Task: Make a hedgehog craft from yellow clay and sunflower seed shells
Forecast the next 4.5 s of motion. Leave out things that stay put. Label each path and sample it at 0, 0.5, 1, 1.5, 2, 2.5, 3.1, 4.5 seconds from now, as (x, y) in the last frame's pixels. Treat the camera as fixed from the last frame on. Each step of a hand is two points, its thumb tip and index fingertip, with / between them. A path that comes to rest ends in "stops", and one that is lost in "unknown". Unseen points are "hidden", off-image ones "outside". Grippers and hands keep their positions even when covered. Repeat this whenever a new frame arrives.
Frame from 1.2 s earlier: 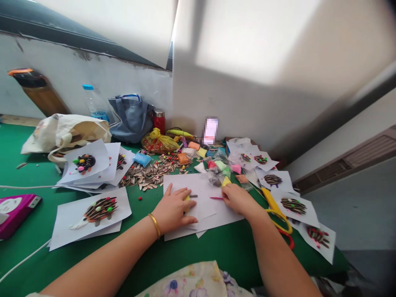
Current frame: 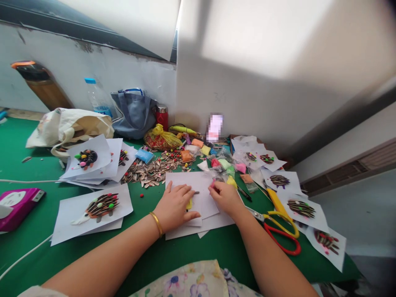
pink plastic clay knife: (212, 189) (204, 195) (208, 193) (211, 190) (211, 187) (211, 184) stops
left hand: (200, 215)/(197, 193) (200, 215)/(196, 193) (200, 216)/(197, 194) (200, 213)/(196, 191) (197, 211)/(195, 192) (195, 208)/(194, 188) (195, 207)/(194, 188) (192, 210)/(193, 197)
right hand: (211, 187)/(211, 192) (202, 193)/(200, 195) (200, 196)/(199, 199) (215, 190)/(209, 187) (199, 195)/(198, 195) (194, 196)/(193, 196) (194, 196)/(193, 196) (198, 200)/(192, 196)

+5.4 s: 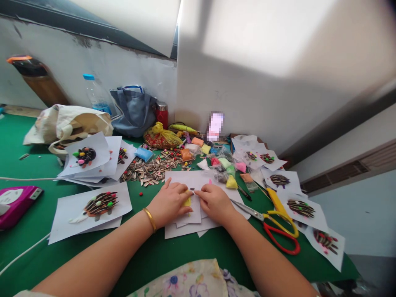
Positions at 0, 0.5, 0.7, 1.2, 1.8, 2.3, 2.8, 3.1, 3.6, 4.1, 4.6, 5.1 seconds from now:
left hand: (192, 209)/(194, 195) (192, 206)/(191, 193) (191, 204)/(191, 191) (185, 194)/(191, 188) (184, 196)/(190, 188) (185, 197)/(191, 188) (184, 193)/(190, 183) (184, 195)/(191, 183) (185, 197)/(191, 184) (185, 198)/(191, 184) (186, 222)/(194, 186) (192, 217)/(193, 184)
right hand: (201, 198)/(194, 193) (199, 191)/(193, 185) (194, 189)/(190, 187) (196, 201)/(194, 200) (195, 203)/(191, 198) (195, 204)/(193, 201) (200, 203)/(190, 200) (198, 203)/(189, 201) (200, 203)/(193, 201) (203, 205)/(193, 200) (198, 213)/(195, 193) (201, 204)/(193, 198)

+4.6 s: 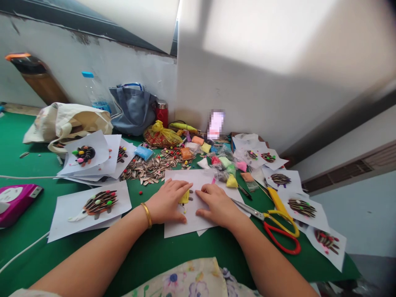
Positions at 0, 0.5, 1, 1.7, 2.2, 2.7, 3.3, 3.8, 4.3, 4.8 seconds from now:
pink plastic clay knife: (213, 181) (213, 181) (213, 181) (213, 181) (213, 181) (211, 189) (211, 182) (201, 189) (201, 189) (197, 196)
left hand: (186, 221)/(194, 185) (192, 216)/(193, 183) (192, 216)/(192, 183) (191, 216)/(192, 183) (192, 216)/(192, 183) (191, 217)/(192, 183) (193, 210)/(194, 188) (193, 214)/(194, 188) (194, 215)/(194, 189) unknown
right hand: (198, 212)/(195, 192) (200, 203)/(193, 196) (200, 204)/(192, 196) (201, 202)/(191, 195) (199, 198)/(191, 187) (211, 184)/(213, 184) (218, 187)/(214, 184) (204, 191)/(199, 189) (205, 191)/(201, 189) (200, 195)/(199, 196)

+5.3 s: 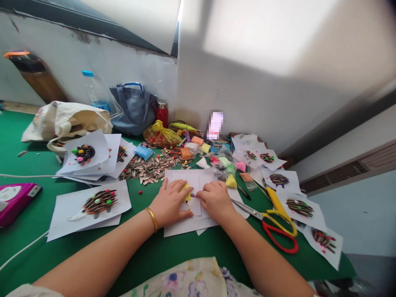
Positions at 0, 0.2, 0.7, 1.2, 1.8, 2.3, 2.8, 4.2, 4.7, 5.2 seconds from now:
pink plastic clay knife: (196, 196) (197, 195) (198, 194) (198, 194) (195, 190) (195, 190) (195, 190) (199, 192) (204, 187) (196, 186)
small gray clay piece: (192, 196) (192, 196) (192, 196) (192, 196) (192, 196) (192, 196) (192, 196) (190, 200) (190, 201) (191, 205)
left hand: (191, 215)/(194, 189) (191, 215)/(194, 189) (191, 215)/(194, 189) (191, 215)/(194, 189) (192, 216)/(193, 187) (192, 216)/(194, 187) (192, 216)/(194, 187) (189, 203)/(188, 186) (192, 203)/(190, 186) (192, 212)/(194, 178)
right hand: (199, 195)/(199, 197) (201, 194)/(199, 195) (201, 193)/(200, 195) (201, 192)/(200, 193) (200, 189)/(199, 191) (200, 189)/(199, 191) (200, 188)/(199, 190) (203, 191)/(201, 193) (210, 187)/(206, 187) (200, 186)/(197, 187)

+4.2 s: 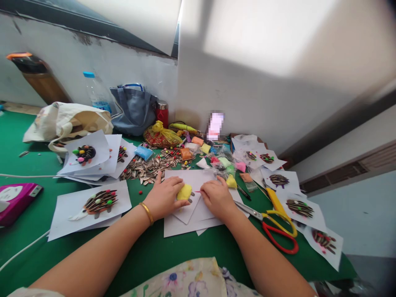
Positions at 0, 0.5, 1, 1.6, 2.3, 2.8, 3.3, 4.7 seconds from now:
small gray clay piece: (192, 194) (193, 194) (195, 199) (196, 199) (196, 199) (195, 203) (193, 202) (195, 199)
left hand: (189, 203)/(188, 186) (192, 203)/(190, 186) (192, 213)/(194, 178) (191, 214)/(195, 183) unknown
right hand: (203, 191)/(201, 193) (210, 187)/(206, 187) (200, 186)/(197, 187) (202, 191)/(199, 192) (200, 197)/(197, 196) (207, 193)/(201, 189) (198, 201)/(188, 193) (203, 196)/(193, 190)

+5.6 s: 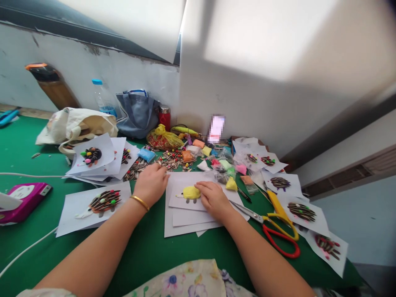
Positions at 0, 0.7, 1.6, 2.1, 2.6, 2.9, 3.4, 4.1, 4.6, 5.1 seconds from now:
handful of sunflower seed shells: hidden (153, 164) (139, 150) (153, 167) (157, 173) (163, 178) (177, 187) (171, 180) stops
single sunflower seed shell: hidden hidden hidden hidden hidden hidden (183, 181) (185, 194) (185, 194) (183, 197)
left hand: (170, 176)/(168, 172) (164, 161)/(159, 160) (140, 145)/(139, 146) (151, 156)/(151, 160) (158, 164)/(155, 167) (167, 168)/(165, 170) (184, 180)/(184, 183) (175, 172)/(175, 176) stops
right hand: (202, 194)/(194, 187) (203, 194)/(194, 189) (204, 195)/(194, 190) (203, 195)/(194, 189) (202, 195)/(194, 190) (202, 189)/(194, 182) (185, 178)/(184, 178) (189, 191)/(187, 193) (188, 193)/(185, 195) (186, 195)/(186, 197)

